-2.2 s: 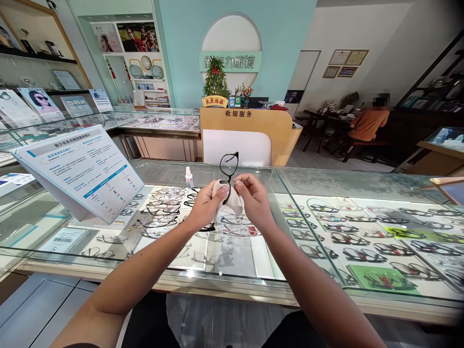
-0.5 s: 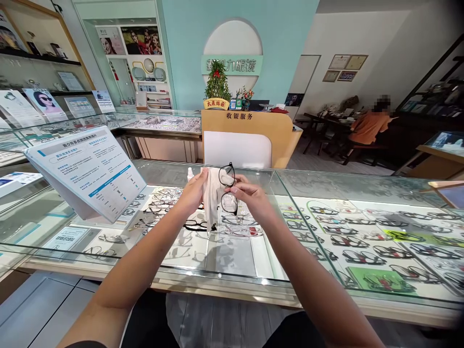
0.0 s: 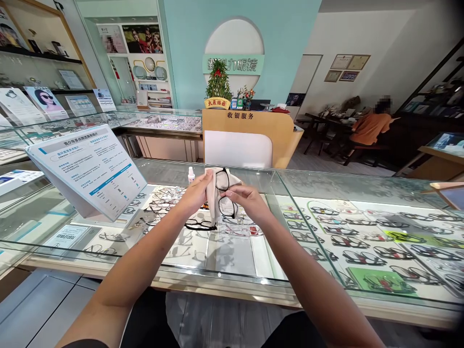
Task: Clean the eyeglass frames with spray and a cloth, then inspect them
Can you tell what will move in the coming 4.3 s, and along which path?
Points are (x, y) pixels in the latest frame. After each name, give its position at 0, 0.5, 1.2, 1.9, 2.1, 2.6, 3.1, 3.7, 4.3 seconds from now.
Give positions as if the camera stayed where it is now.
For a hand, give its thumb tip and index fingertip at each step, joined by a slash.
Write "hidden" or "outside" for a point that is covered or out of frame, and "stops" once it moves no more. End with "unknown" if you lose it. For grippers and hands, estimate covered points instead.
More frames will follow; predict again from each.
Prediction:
black oval eyeglasses with yellow-green tag: (225, 192) (227, 192) (228, 195) (228, 195) (229, 194) (227, 195) (233, 184) (240, 178) (240, 178)
cream cleaning cloth: (213, 191) (216, 195) (215, 198) (217, 199) (221, 200) (219, 201) (194, 181) (163, 184) hidden
left hand: (213, 169)/(220, 180) (225, 180)/(222, 187) (226, 178)/(220, 191) (227, 179)/(216, 191) (225, 177)/(216, 191) (227, 180)/(218, 189) (179, 152)/(182, 165) (154, 163)/(152, 161) (172, 165)/(168, 161)
right hand: (224, 191)/(221, 197) (227, 191)/(223, 197) (226, 194)/(224, 201) (229, 192)/(224, 202) (230, 190)/(227, 200) (228, 192)/(222, 201) (239, 184)/(232, 192) (246, 179)/(244, 186) (246, 178)/(245, 186)

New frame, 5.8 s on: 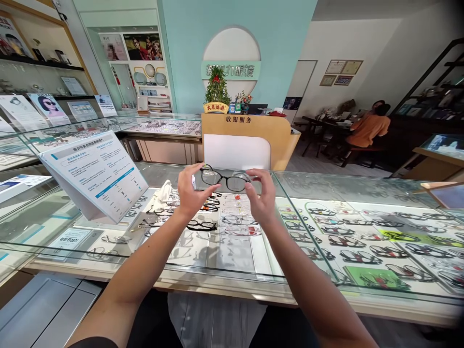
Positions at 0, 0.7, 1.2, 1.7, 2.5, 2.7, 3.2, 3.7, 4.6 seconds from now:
black oval eyeglasses with yellow-green tag: (226, 179) (226, 113) (230, 124) (230, 124) (231, 125) (232, 125) (236, 125) stops
left hand: (221, 185)/(203, 167) (223, 125)/(185, 111) (222, 129)/(196, 123) (221, 130)/(197, 126) (221, 129)/(199, 125) (221, 131)/(200, 127) (222, 133)/(203, 125) (225, 135)/(202, 123) (223, 134)/(205, 121)
right hand: (246, 182)/(244, 175) (246, 133)/(260, 110) (247, 133)/(260, 121) (249, 134)/(263, 123) (257, 135)/(265, 121) (258, 136)/(266, 121) (262, 133)/(267, 120) (261, 135)/(263, 122) (262, 134)/(267, 121)

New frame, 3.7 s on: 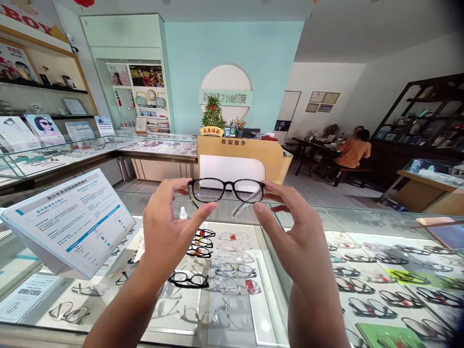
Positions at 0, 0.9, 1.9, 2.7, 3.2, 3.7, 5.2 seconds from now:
left hand: (216, 201)/(191, 184) (215, 199)/(195, 183) (217, 200)/(198, 174) (216, 200)/(191, 173) (217, 201)/(189, 174) (218, 203)/(189, 175) (217, 200)/(187, 169)
right hand: (255, 203)/(258, 184) (256, 203)/(261, 185) (256, 205)/(265, 183) (256, 205)/(265, 178) (254, 207)/(263, 181) (253, 206)/(261, 178) (249, 203)/(264, 174)

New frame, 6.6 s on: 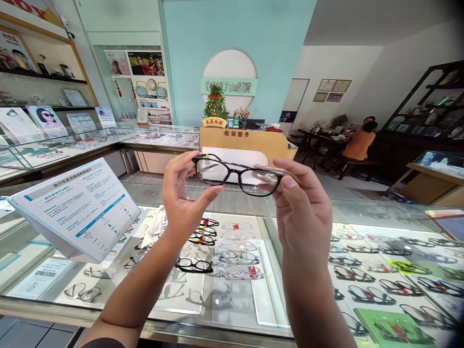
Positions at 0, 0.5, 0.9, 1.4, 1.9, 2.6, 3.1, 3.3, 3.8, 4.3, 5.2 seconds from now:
black oval eyeglasses with yellow-green tag: (236, 175) (238, 176) (238, 176) (237, 177) (236, 180) (234, 174) (222, 167) (205, 170) (210, 193) (197, 245) (195, 252)
left hand: (228, 193)/(197, 155) (229, 195)/(199, 157) (230, 198)/(198, 158) (227, 201)/(197, 161) (228, 202)/(194, 166) (224, 186)/(196, 160) (216, 169)/(216, 178) (209, 164)/(203, 181) (214, 186)/(205, 189) (197, 235)/(195, 234) (197, 253)/(195, 250)
right hand: (281, 176)/(274, 163) (284, 175)/(274, 172) (284, 174)/(273, 172) (279, 176)/(267, 174) (277, 175)/(266, 174) (271, 171)/(262, 168) (242, 187)/(234, 176) (228, 195)/(217, 188) (228, 201)/(237, 214) (251, 209)/(269, 226) (255, 207)/(272, 223)

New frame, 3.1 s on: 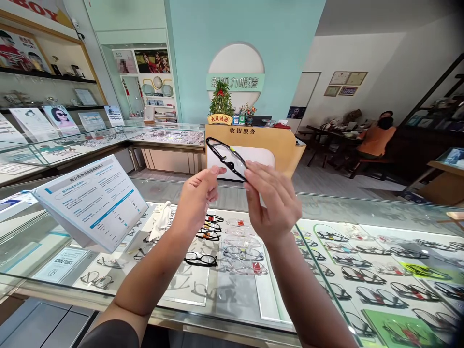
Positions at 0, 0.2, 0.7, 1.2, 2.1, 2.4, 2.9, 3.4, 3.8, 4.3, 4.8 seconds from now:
black oval eyeglasses with yellow-green tag: (228, 161) (212, 165) (216, 189) (202, 241) (200, 246) stops
black eyeglasses with orange-red tag: (206, 235) (206, 235) (206, 235) (206, 235) (206, 235) (206, 235) (206, 235) (214, 216) (242, 199) (243, 185) (242, 184)
left hand: (222, 165)/(222, 174) (215, 160)/(208, 177) (220, 182)/(210, 185) (203, 231)/(201, 230) (202, 247)/(200, 244) (201, 233)/(202, 231) (203, 235)/(203, 234) (213, 216)/(208, 219) (238, 196)/(232, 200) (238, 186)/(233, 191) (238, 186)/(236, 190)
right hand: (248, 183)/(240, 172) (233, 191)/(223, 183) (233, 196)/(242, 210) (256, 206)/(274, 223) (260, 204)/(277, 221) (260, 204)/(277, 220) (259, 208)/(274, 222) (260, 207)/(272, 222) (259, 190)/(273, 211) (249, 199)/(267, 196) (245, 194)/(265, 195)

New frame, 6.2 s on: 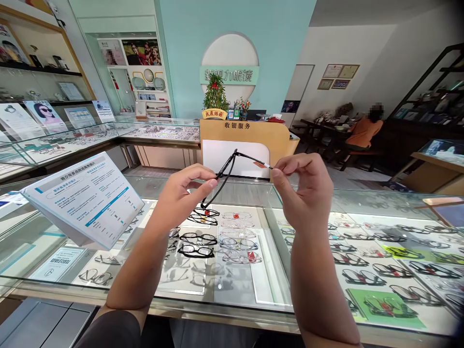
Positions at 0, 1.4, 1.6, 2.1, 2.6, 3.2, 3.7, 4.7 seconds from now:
black eyeglasses with orange-red tag: (225, 176) (236, 179) (236, 179) (224, 169) (215, 164) (232, 172) (241, 168) (242, 168)
left hand: (217, 180)/(217, 186) (233, 186)/(229, 191) (234, 186)/(231, 190) (221, 173)/(218, 178) (213, 167)/(210, 170) (227, 177)/(226, 179) (202, 181)/(196, 184) (186, 184)/(182, 188)
right hand: (273, 171)/(285, 176) (239, 178)/(254, 158) (242, 179)/(257, 154) (252, 181)/(261, 152) (240, 193)/(235, 174) (220, 194)/(222, 181) (229, 190)/(229, 178) (230, 190)/(231, 177)

